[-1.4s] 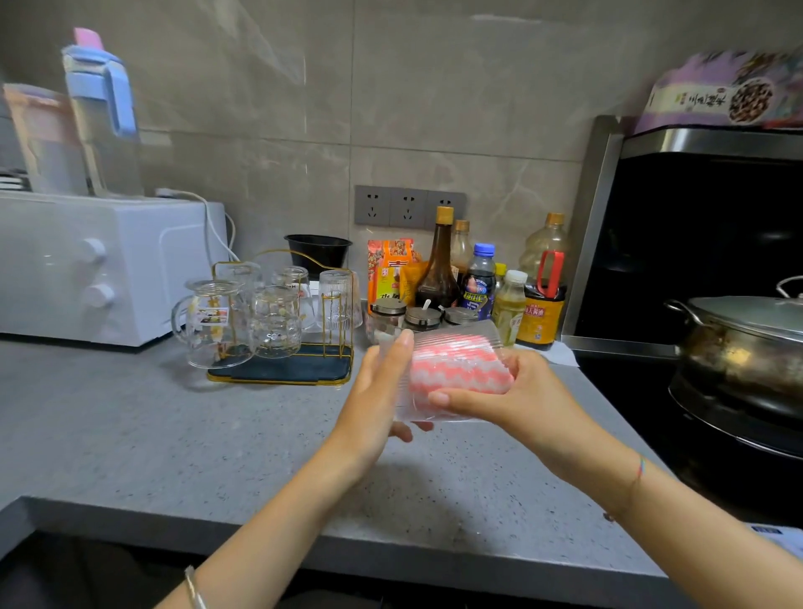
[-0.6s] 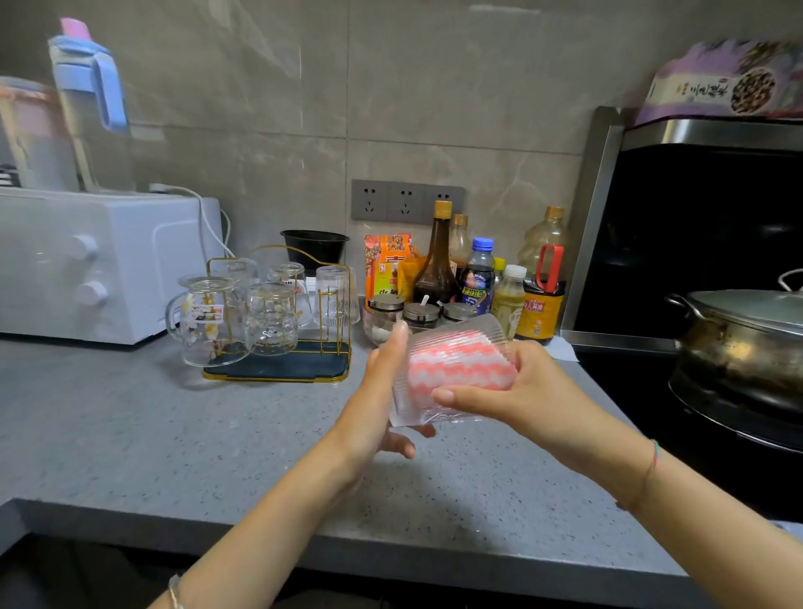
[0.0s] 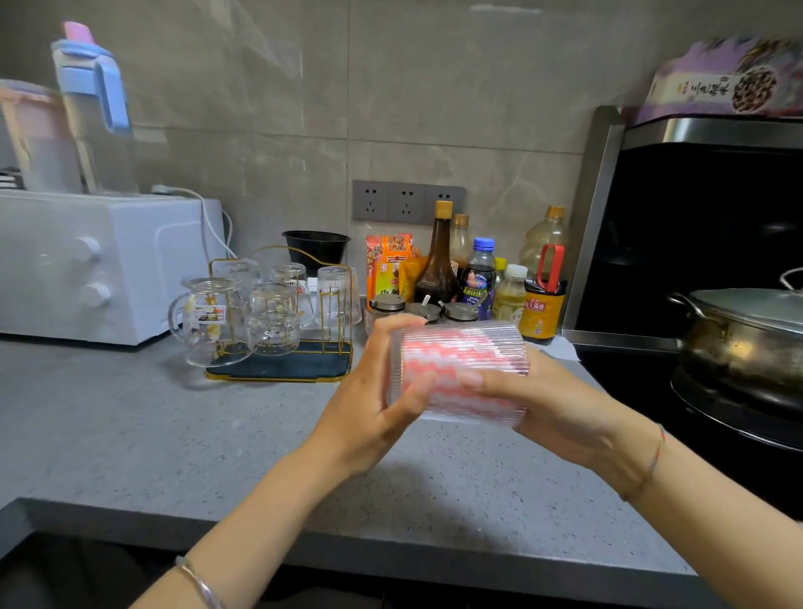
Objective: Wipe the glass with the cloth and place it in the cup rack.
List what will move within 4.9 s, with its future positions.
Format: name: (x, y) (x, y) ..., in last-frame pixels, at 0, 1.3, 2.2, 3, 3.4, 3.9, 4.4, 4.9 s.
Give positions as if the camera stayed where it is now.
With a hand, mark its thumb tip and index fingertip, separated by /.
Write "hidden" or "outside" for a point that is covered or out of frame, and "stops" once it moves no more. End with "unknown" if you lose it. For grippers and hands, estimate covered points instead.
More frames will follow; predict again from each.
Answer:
clear ribbed drinking glass: (457, 372) (454, 403) (431, 381) (421, 332) (400, 347) (426, 380) (414, 386) (430, 385)
pink and white striped cloth: (457, 372) (468, 389) (484, 323) (415, 410) (454, 363) (481, 309) (431, 353) (489, 343)
left hand: (437, 366)/(429, 317) (439, 341)/(461, 353) (421, 332)/(456, 363) (410, 301)/(463, 357) (380, 306)/(431, 328) (445, 376)/(399, 314) (460, 393)/(394, 300) (427, 350)/(468, 368)
right hand: (455, 382)/(425, 354) (464, 430)/(445, 389) (482, 321)/(462, 296) (437, 407)/(405, 375) (451, 377)/(444, 325) (474, 279)/(462, 304) (410, 313)/(418, 348) (488, 298)/(475, 353)

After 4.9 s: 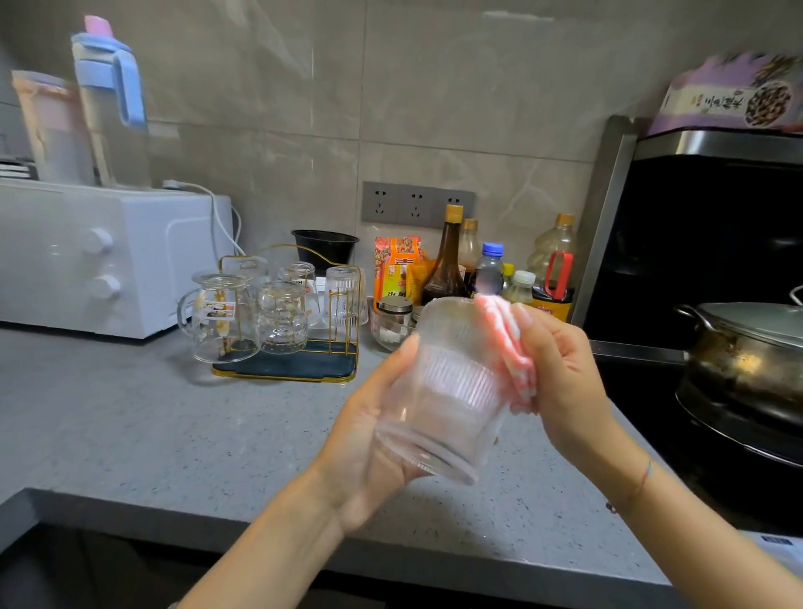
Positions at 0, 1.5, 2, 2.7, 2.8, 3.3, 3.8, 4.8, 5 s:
clear ribbed drinking glass: (447, 389) (444, 361) (440, 352) (424, 338) (431, 333) (422, 353) (425, 353) (322, 374) (315, 396)
pink and white striped cloth: (507, 349) (472, 320) (481, 307) (472, 300) (476, 289) (434, 304) (460, 305) (419, 376) (396, 441)
left hand: (445, 354)/(484, 374) (490, 390)/(448, 307) (430, 338)/(470, 339) (397, 317)/(482, 342) (409, 316)/(478, 340) (447, 363)/(446, 337) (401, 316)/(462, 350) (300, 334)/(358, 354) (291, 365)/(341, 383)
right hand: (510, 304)/(491, 359) (474, 269)/(472, 322) (489, 263)/(461, 304) (490, 262)/(446, 298) (494, 252)/(457, 291) (427, 265)/(446, 310) (461, 262)/(445, 305) (412, 327)/(408, 370) (384, 393)/(396, 416)

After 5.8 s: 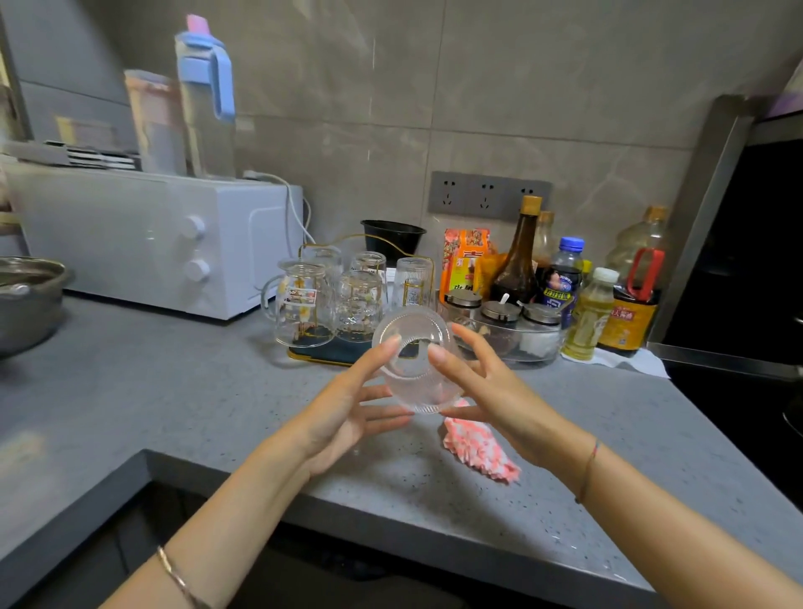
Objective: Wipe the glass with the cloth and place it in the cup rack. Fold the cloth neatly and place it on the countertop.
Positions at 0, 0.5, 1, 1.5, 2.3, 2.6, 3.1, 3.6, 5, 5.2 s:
clear ribbed drinking glass: (419, 359) (425, 345) (425, 257) (412, 298) (410, 312) stops
pink and white striped cloth: (477, 447) (477, 447) (477, 447) (477, 447) (477, 447) (476, 445) (493, 436) (525, 445) (527, 391) (516, 333)
left hand: (408, 353)/(409, 353) (383, 287)/(414, 349) (372, 330)/(359, 300) (370, 342)/(363, 332) (386, 356)/(380, 343) (451, 406)/(451, 389) (513, 438)/(509, 418) (540, 344)/(543, 354) (492, 358)/(495, 371) (471, 275)/(479, 278)
right hand: (423, 355)/(442, 315) (418, 369)/(423, 297) (413, 269)/(435, 230) (409, 310)/(416, 276) (434, 337)/(440, 310) (480, 434)/(490, 427) (515, 429)/(517, 435) (560, 333)/(542, 341) (593, 282)/(577, 285) (604, 273)/(594, 274)

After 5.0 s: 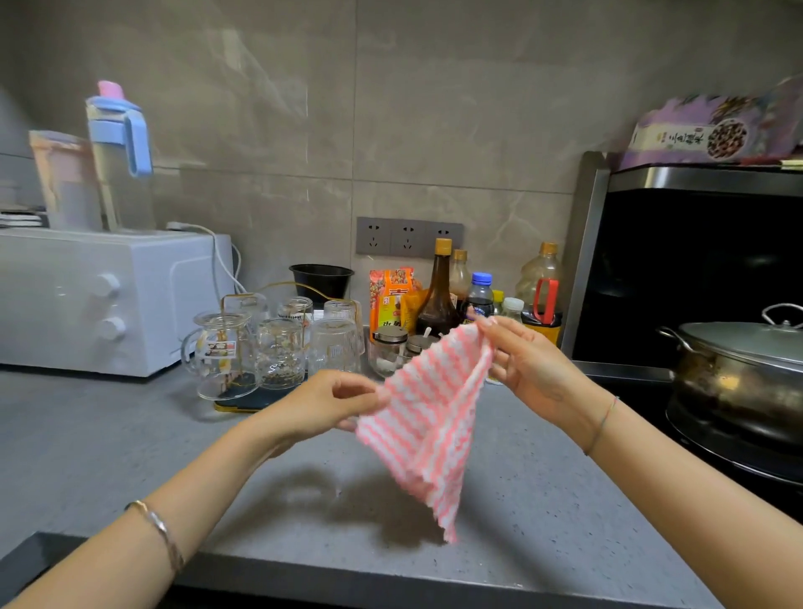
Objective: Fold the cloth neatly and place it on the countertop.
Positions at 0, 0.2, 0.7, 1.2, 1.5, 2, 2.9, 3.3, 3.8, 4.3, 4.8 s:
pink and white striped cloth: (432, 421) (421, 368) (437, 535) (440, 528) (440, 530) (434, 516) (421, 516) (449, 452) (443, 463) (438, 513) (434, 512)
left hand: (393, 395)/(398, 406) (374, 320)/(382, 322) (395, 531)/(397, 532) (392, 483)/(401, 482) (396, 485)/(406, 473) (379, 564)/(387, 522) (399, 470)/(406, 474) (425, 391)/(434, 388) (434, 449)/(439, 443) (422, 476)/(419, 485) (429, 520)/(424, 497)
right hand: (473, 320)/(463, 323) (487, 310)/(478, 312) (511, 543)/(504, 516) (503, 508)/(499, 491) (502, 510)/(501, 488) (394, 551)/(392, 540) (398, 494)/(413, 478) (476, 377)/(460, 389) (495, 440)/(470, 445) (472, 481)/(468, 491) (460, 521)/(462, 516)

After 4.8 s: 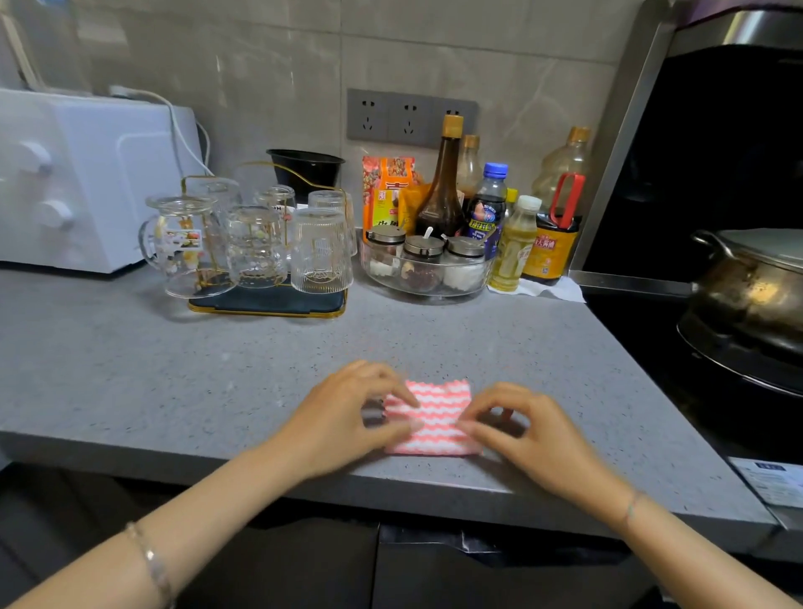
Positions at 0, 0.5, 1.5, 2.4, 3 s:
pink and white striped cloth: (430, 418) (432, 408) (428, 406) (368, 298) (363, 300)
left hand: (424, 427)/(419, 403) (405, 405)/(399, 412) (349, 340)/(350, 339) (340, 337)/(334, 322) (343, 336)/(335, 321)
right hand: (458, 427)/(460, 423) (474, 413)/(466, 418) (423, 403)/(429, 401) (369, 296)/(371, 289) (352, 299)/(367, 298)

